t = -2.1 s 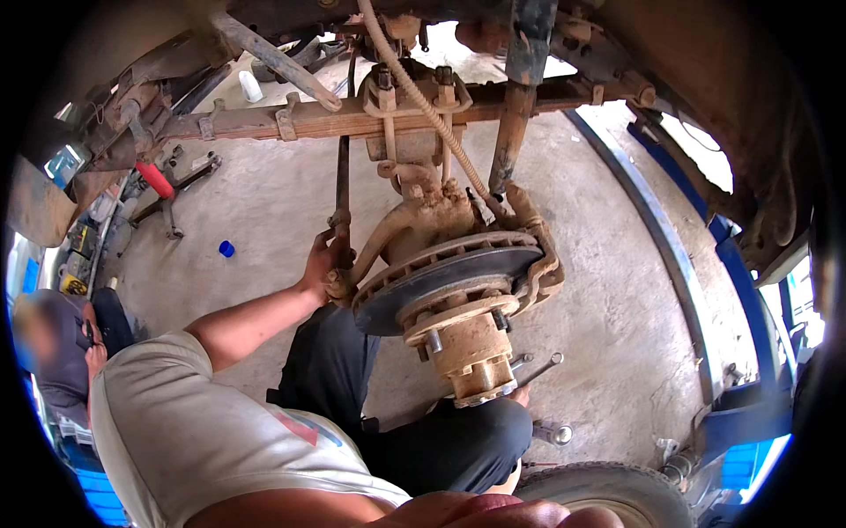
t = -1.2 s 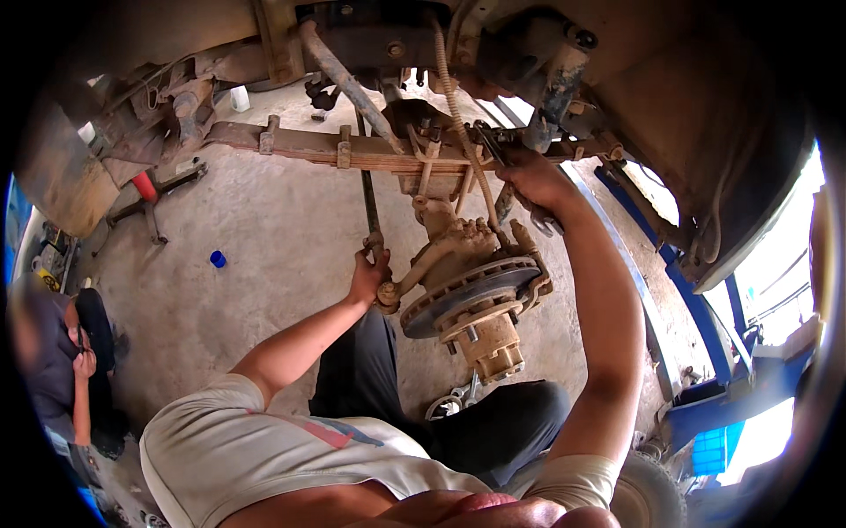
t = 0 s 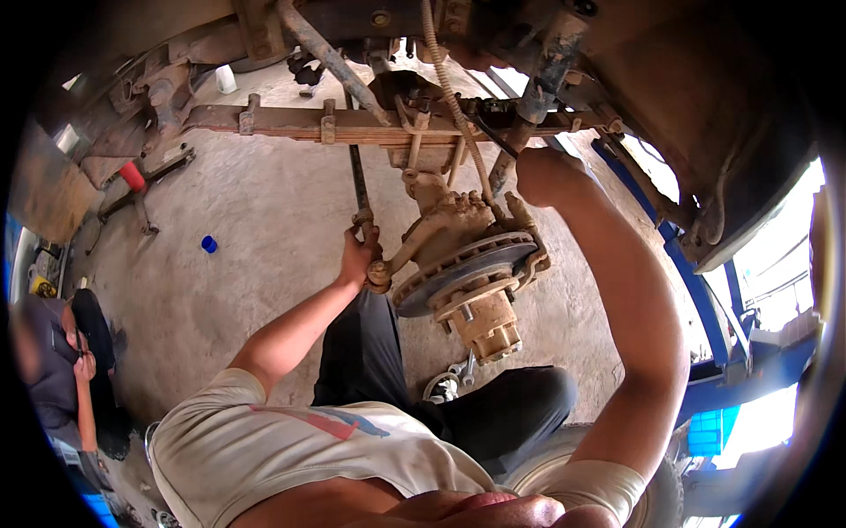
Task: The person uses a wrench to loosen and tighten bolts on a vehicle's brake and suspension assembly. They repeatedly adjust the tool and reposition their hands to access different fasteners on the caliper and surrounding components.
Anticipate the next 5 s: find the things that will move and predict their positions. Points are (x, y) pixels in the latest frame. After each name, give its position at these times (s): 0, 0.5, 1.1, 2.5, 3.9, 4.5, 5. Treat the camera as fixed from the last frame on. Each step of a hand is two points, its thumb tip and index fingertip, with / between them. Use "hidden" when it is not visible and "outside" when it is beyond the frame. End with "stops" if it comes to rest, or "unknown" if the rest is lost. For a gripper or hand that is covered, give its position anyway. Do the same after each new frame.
large steel combination wrench: (513, 150) (531, 167) (525, 167) hidden (528, 131) (526, 151) (489, 138)
left hand: (376, 229)/(362, 227) (470, 173)/(472, 137) (520, 171)/(522, 159) (547, 161)/(536, 153) (471, 238)/(485, 206) (485, 237)/(493, 207) (477, 236)/(484, 205)
right hand: (533, 181)/(534, 170) (546, 187)/(552, 174) (358, 324)/(362, 318) (535, 191)/(536, 181) (557, 144)/(567, 132) (540, 182)/(545, 174) (498, 177)/(504, 168)

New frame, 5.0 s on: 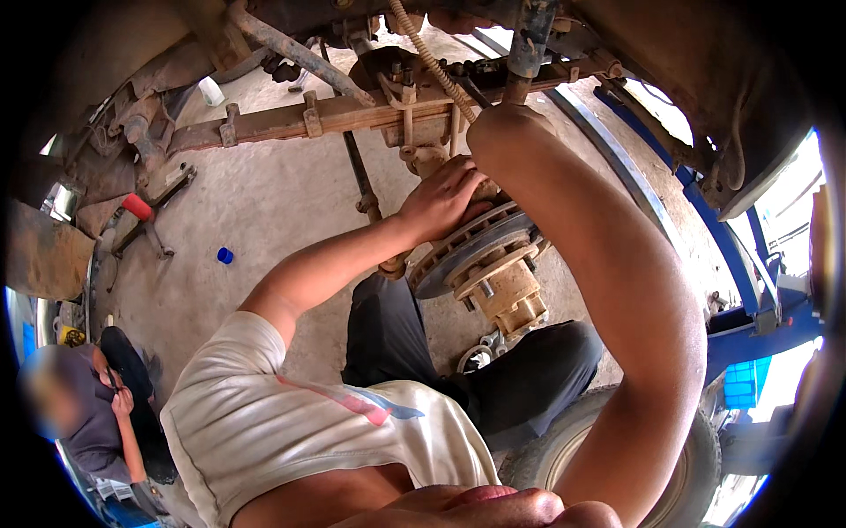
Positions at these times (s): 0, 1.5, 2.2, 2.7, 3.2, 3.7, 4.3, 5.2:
large steel combination wrench: (481, 102) hidden hidden (500, 97) (512, 103) (534, 112) (522, 113) (557, 92)
left hand: (485, 207)/(488, 173) (534, 134)/(507, 126) (554, 126)/(537, 129) (560, 123)/(553, 122) (572, 125)/(571, 122) (489, 200)/(490, 153) (463, 213)/(445, 168) (458, 212)/(444, 175)
right hand: (498, 142)/(503, 131) (406, 289)/(404, 279) (483, 239)/(478, 220) (538, 162)/(546, 159) (571, 122)/(585, 115) (568, 132)/(564, 119) (544, 130)/(537, 121) (564, 101)/(571, 91)

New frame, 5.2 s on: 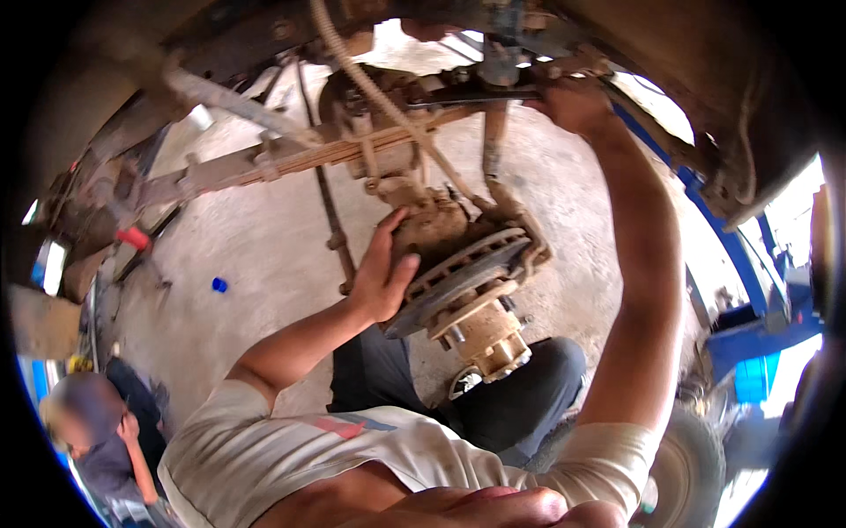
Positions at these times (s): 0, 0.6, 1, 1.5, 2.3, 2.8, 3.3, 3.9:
large steel combination wrench: (505, 95) (544, 148) (570, 191) (599, 250) (428, 138) (404, 136) (415, 133) (483, 92)
left hand: (400, 259)/(387, 216) (380, 227)/(382, 196) (386, 219)/(382, 189) (410, 279)/(386, 212) (415, 278)/(387, 212) (425, 279)/(384, 211) (424, 285)/(382, 213) (428, 286)/(385, 212)
right hand: (514, 104)/(522, 91) (463, 135)/(477, 141) (559, 220)/(557, 240) (589, 266)/(575, 275) (437, 172)/(437, 156) (423, 181)/(424, 170) (449, 191)/(451, 175) (534, 93)/(525, 82)

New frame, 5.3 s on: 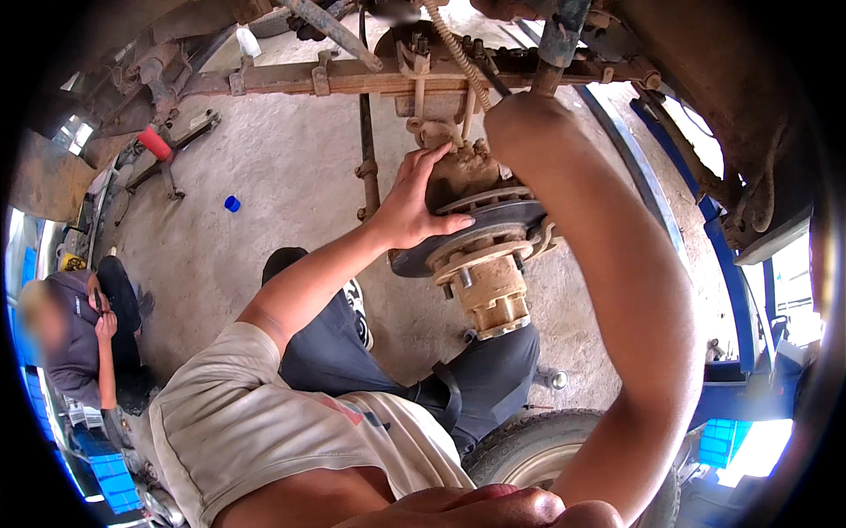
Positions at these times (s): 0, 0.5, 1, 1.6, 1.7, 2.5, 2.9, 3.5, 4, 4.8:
large steel combination wrench: (500, 87) (566, 89) (555, 81) (533, 97) (544, 95) (555, 76) (534, 86) (544, 89) (542, 94) (561, 82)
right hand: (517, 143)/(522, 136) (590, 104)/(590, 94) (602, 98)/(602, 95) (569, 135)/(575, 136) (585, 129)/(590, 131) (591, 100)/(597, 100) (574, 129)/(576, 129) (582, 121)/(589, 120) (575, 134)/(586, 140) (600, 86)/(598, 78)

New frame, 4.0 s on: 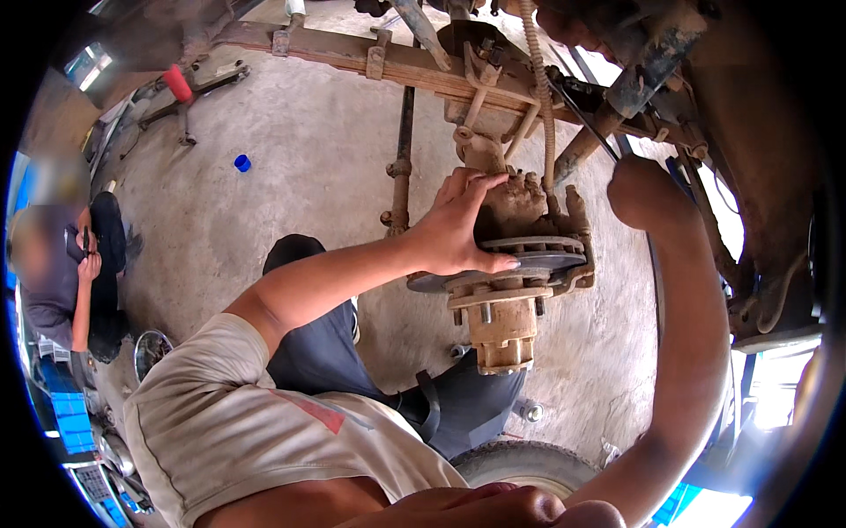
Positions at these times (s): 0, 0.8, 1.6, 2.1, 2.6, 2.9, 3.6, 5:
large steel combination wrench: (600, 139) (615, 128) (605, 130) (575, 117) (596, 143) (605, 142) (595, 142) (627, 117)
right hand: (622, 189)/(630, 197) (653, 144)/(652, 134) (615, 157)/(631, 171) (596, 171)/(605, 170) (609, 175)/(616, 176) (613, 161)/(628, 164) (601, 159)/(612, 162) (648, 140)/(653, 132)

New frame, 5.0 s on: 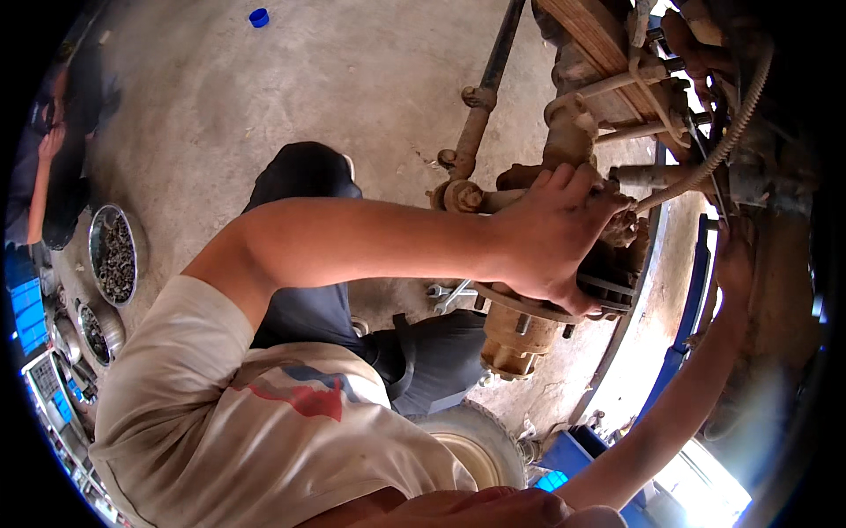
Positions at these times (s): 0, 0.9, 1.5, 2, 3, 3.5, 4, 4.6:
large steel combination wrench: (716, 191) (717, 209) (713, 200) (712, 195) (658, 330) (653, 377) (713, 257) (708, 221)
left hand: (581, 303)/(617, 199) (584, 302)/(616, 200) (584, 301)/(616, 199) (585, 298)/(614, 198) (581, 303)/(616, 200) (572, 295)/(618, 200) (568, 279)/(620, 195) (564, 282)/(615, 194)
right hand: (722, 227)/(727, 220) (710, 255)/(706, 269) (710, 253)/(718, 258) (716, 252)/(718, 230) (654, 312)/(640, 311) (678, 380)/(664, 368) (730, 228)/(719, 214) (726, 201)/(709, 186)

